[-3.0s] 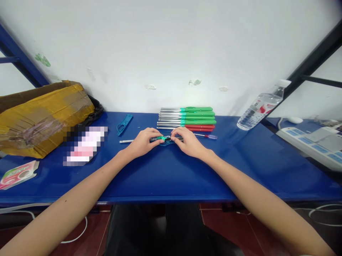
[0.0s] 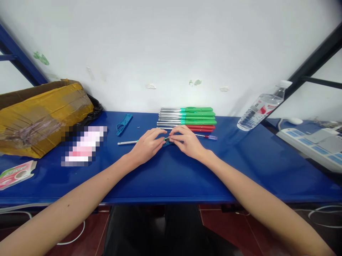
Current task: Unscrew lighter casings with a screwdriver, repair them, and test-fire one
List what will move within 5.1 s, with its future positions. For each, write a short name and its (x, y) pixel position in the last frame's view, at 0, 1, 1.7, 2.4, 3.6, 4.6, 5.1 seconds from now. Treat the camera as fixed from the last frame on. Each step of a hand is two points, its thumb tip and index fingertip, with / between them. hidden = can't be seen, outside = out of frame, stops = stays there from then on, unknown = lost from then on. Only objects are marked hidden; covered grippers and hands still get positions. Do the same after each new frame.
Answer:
left hand: (164, 142)/(167, 142) (164, 141)/(167, 141) (164, 142)/(166, 141) (164, 144)/(169, 143) (159, 141)/(160, 141) stops

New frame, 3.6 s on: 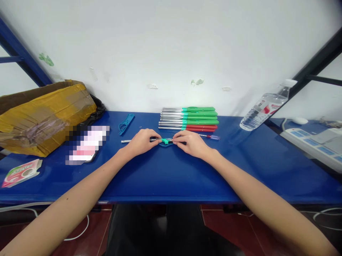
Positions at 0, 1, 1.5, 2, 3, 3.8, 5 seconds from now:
right hand: (175, 142)/(170, 143) (175, 141)/(171, 142) (175, 141)/(171, 142) (175, 141)/(171, 142) (168, 141)/(164, 136) (167, 141)/(162, 140) (168, 142)/(163, 142)

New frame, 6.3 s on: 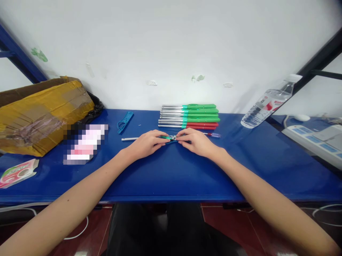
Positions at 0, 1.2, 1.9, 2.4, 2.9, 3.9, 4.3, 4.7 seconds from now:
left hand: (164, 143)/(172, 142) (165, 144)/(165, 142) (164, 144)/(164, 144) (167, 149)/(171, 141) stops

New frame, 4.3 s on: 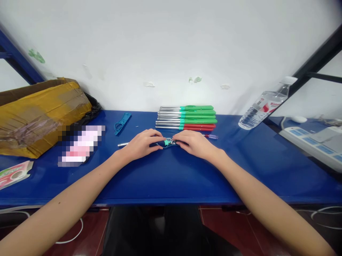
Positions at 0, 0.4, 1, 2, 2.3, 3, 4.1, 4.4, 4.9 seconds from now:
left hand: (162, 148)/(166, 141) (162, 148)/(167, 141) (162, 147)/(166, 141) (163, 147)/(166, 141) (163, 147)/(166, 141) (162, 146)/(165, 138) (157, 145)/(158, 142) (154, 144)/(159, 142) (149, 142)/(153, 142)

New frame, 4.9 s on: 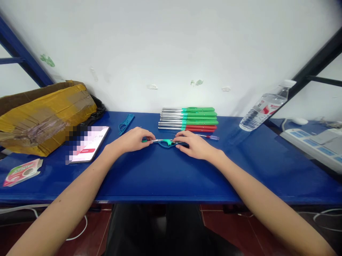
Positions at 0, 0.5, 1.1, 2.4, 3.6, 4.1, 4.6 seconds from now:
left hand: (152, 142)/(156, 142) (153, 142)/(155, 144) (157, 141)/(160, 143) (155, 142)/(162, 142) (163, 146)/(166, 143) stops

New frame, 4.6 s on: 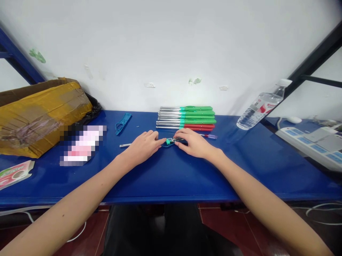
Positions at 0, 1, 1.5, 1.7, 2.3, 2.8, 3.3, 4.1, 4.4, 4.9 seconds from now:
left hand: (159, 145)/(164, 141) (162, 148)/(167, 142) (162, 148)/(167, 142) (162, 148)/(166, 142) (162, 148)/(167, 142) (161, 147)/(167, 141) (154, 141)/(168, 141) (160, 144)/(165, 136) (159, 140)/(163, 135) (158, 145)/(157, 137)
right hand: (176, 143)/(173, 141) (188, 135)/(182, 136) (187, 138)/(183, 140) (186, 139)/(182, 139) (182, 141)/(176, 141) (179, 144)/(175, 140) (179, 144)/(172, 138) (179, 143)/(172, 133) (185, 134)/(180, 125) (193, 126)/(190, 127)

